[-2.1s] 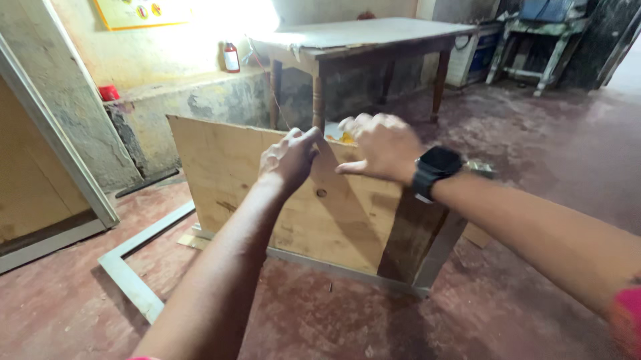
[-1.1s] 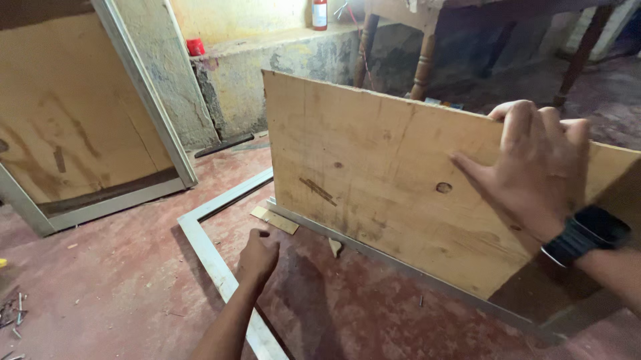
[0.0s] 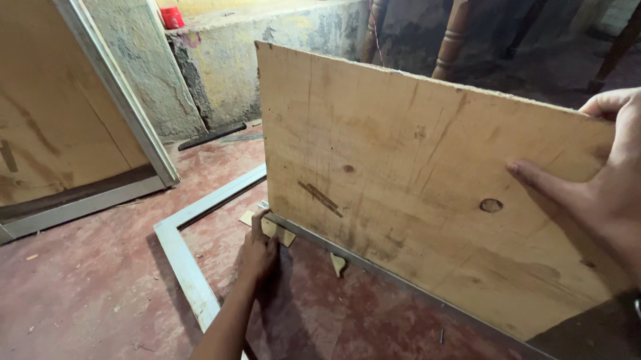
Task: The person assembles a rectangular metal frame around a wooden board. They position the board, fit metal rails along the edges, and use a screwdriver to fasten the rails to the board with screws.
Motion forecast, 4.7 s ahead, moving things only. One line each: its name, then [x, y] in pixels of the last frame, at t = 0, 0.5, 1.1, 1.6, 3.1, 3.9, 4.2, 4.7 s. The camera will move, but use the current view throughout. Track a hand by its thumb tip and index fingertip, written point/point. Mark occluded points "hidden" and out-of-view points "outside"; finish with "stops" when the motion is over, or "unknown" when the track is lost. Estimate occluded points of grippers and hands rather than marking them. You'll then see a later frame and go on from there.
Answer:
plywood board with metal edging: [441, 195] [440, 195] [437, 197] [437, 202] [487, 223] [472, 238] [467, 230] [458, 228]
left hand: [277, 236]/[265, 208] [277, 221]/[265, 205] [268, 215]/[259, 212] [267, 216]/[268, 211] [408, 118]/[401, 62] [473, 145]/[469, 110] [476, 146]/[468, 107] [481, 145]/[465, 105]
right hand: [503, 160]/[548, 116] [503, 162]/[579, 118] [504, 159]/[580, 119] [499, 169]/[575, 122] [499, 168]/[565, 112] [525, 180]/[591, 105] outside outside

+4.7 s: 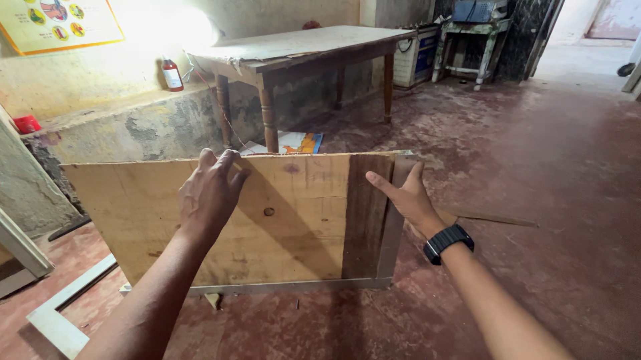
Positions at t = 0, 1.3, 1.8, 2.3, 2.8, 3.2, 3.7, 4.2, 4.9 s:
plywood board with metal edging: [255, 222] [228, 226] [227, 227] [225, 227] [227, 227] stops
L-shaped metal frame piece: [65, 338] [65, 338] [65, 338] [65, 338] [65, 338] [65, 338] [65, 338] outside outside
left hand: [246, 172]/[234, 153] [214, 178]/[201, 161] [213, 178]/[200, 164] [212, 178]/[200, 165] [212, 180]/[200, 167] [212, 178]/[201, 164] [171, 218]/[146, 210] outside outside
right hand: [372, 178]/[422, 164] [353, 188]/[400, 167] [351, 189]/[398, 167] [356, 186]/[392, 153] [266, 190]/[273, 132] [272, 202]/[274, 151] [277, 204]/[277, 156] [281, 205]/[281, 157] [282, 203]/[284, 157]

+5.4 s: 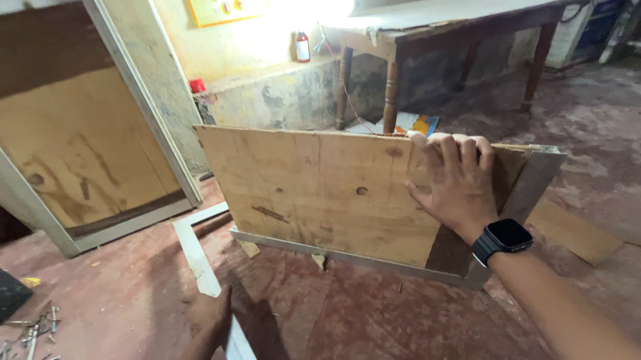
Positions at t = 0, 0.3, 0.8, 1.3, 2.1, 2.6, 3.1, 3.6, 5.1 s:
plywood board with metal edging: [351, 200] [351, 199] [353, 201] [350, 200] [350, 198] [361, 201] [356, 194] [336, 193] [347, 164]
L-shaped metal frame piece: [214, 295] [174, 280] [167, 270] [150, 89] [346, 55] [415, 69] [430, 60] [409, 65] [433, 67]
left hand: [229, 285]/[186, 298] [195, 276]/[151, 279] [154, 210]/[137, 197] [116, 118]/[143, 140] [339, 94]/[308, 66] [367, 95]/[339, 77] [371, 96]/[346, 85] [398, 104]/[379, 92] [419, 122]/[399, 111]
right hand: [408, 184]/[417, 134] [410, 185]/[419, 132] [401, 184]/[418, 130] [398, 188]/[415, 128] [397, 186]/[412, 131] [395, 192]/[412, 138] [395, 184]/[409, 130] [392, 181]/[410, 128] [399, 177]/[407, 135]

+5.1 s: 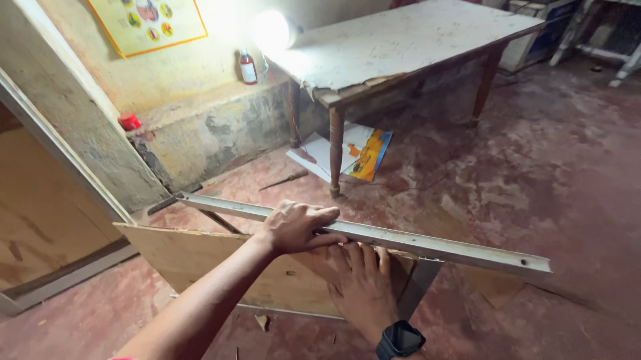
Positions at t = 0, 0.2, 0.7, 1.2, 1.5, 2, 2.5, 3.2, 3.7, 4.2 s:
L-shaped metal frame piece: [340, 230] [330, 208] [234, 208] [224, 216] [245, 225] [246, 227] [246, 223] [242, 228] [241, 230] [245, 226]
left hand: [342, 243]/[329, 222] [336, 224]/[329, 199] [267, 226]/[260, 198] [262, 230]/[249, 210] [265, 236]/[253, 218] [267, 236]/[254, 220] [264, 233]/[250, 221] [264, 238]/[251, 227] [263, 243]/[248, 230] [275, 238]/[257, 218]
right hand: [329, 285]/[336, 245] [329, 294]/[328, 238] [334, 293]/[329, 237] [333, 293]/[337, 241] [333, 290]/[337, 240] [322, 266]/[338, 225] [397, 277]/[448, 253] [411, 276]/[424, 244] [416, 267]/[424, 256] [415, 264]/[449, 254]

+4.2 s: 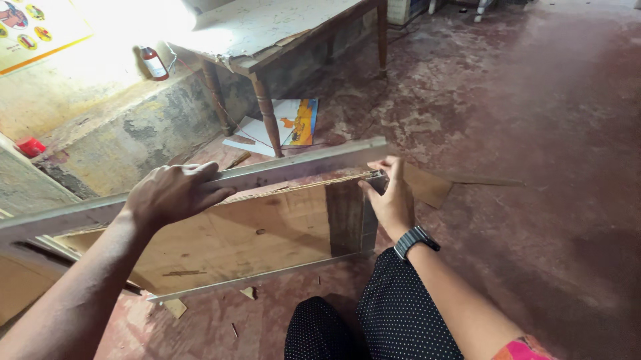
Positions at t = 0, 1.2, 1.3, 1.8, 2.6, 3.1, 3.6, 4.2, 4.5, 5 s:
L-shaped metal frame piece: [195, 188] [207, 183] [207, 185] [208, 185] [211, 186] stops
left hand: [229, 191]/[206, 180] [237, 189]/[221, 177] [236, 190]/[220, 178] [235, 190]/[221, 175] [237, 191]/[222, 179] [237, 193]/[221, 181] [238, 198]/[224, 180] [239, 197]/[225, 182] [240, 196]/[227, 181] [241, 200]/[225, 188]
right hand: [361, 180]/[384, 160] [360, 182]/[391, 152] [360, 182]/[392, 151] [360, 184]/[388, 152] [360, 183]/[388, 153] [361, 184]/[388, 151] [359, 182]/[390, 144] [362, 185]/[377, 165] [367, 181]/[379, 162] [369, 183]/[382, 161]

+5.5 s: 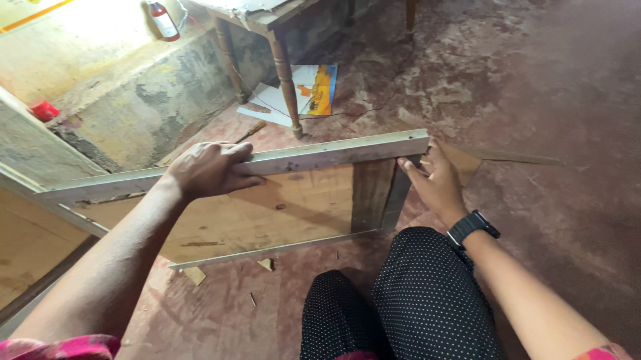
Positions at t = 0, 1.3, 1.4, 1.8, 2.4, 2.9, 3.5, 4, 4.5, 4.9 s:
plywood board with metal edging: [270, 212] [270, 211] [271, 211] [271, 212] [271, 211] [267, 215] [260, 221] stops
L-shaped metal frame piece: [230, 169] [230, 166] [230, 166] [233, 168] [230, 165] [233, 169] [249, 171] [239, 172] stops
left hand: [261, 182]/[242, 161] [263, 185]/[251, 159] [263, 185]/[250, 162] [264, 186]/[252, 159] [262, 185]/[253, 157] [262, 186]/[249, 167] [255, 192]/[244, 165] [143, 199]/[140, 179] [155, 199]/[149, 180] [152, 204]/[145, 191]
right hand: [403, 161]/[412, 140] [404, 160]/[409, 145] [404, 161]/[410, 145] [409, 153]/[415, 133] [410, 155]/[416, 140] [402, 148]/[413, 113] [270, 186]/[267, 150] [271, 188]/[273, 153] stops

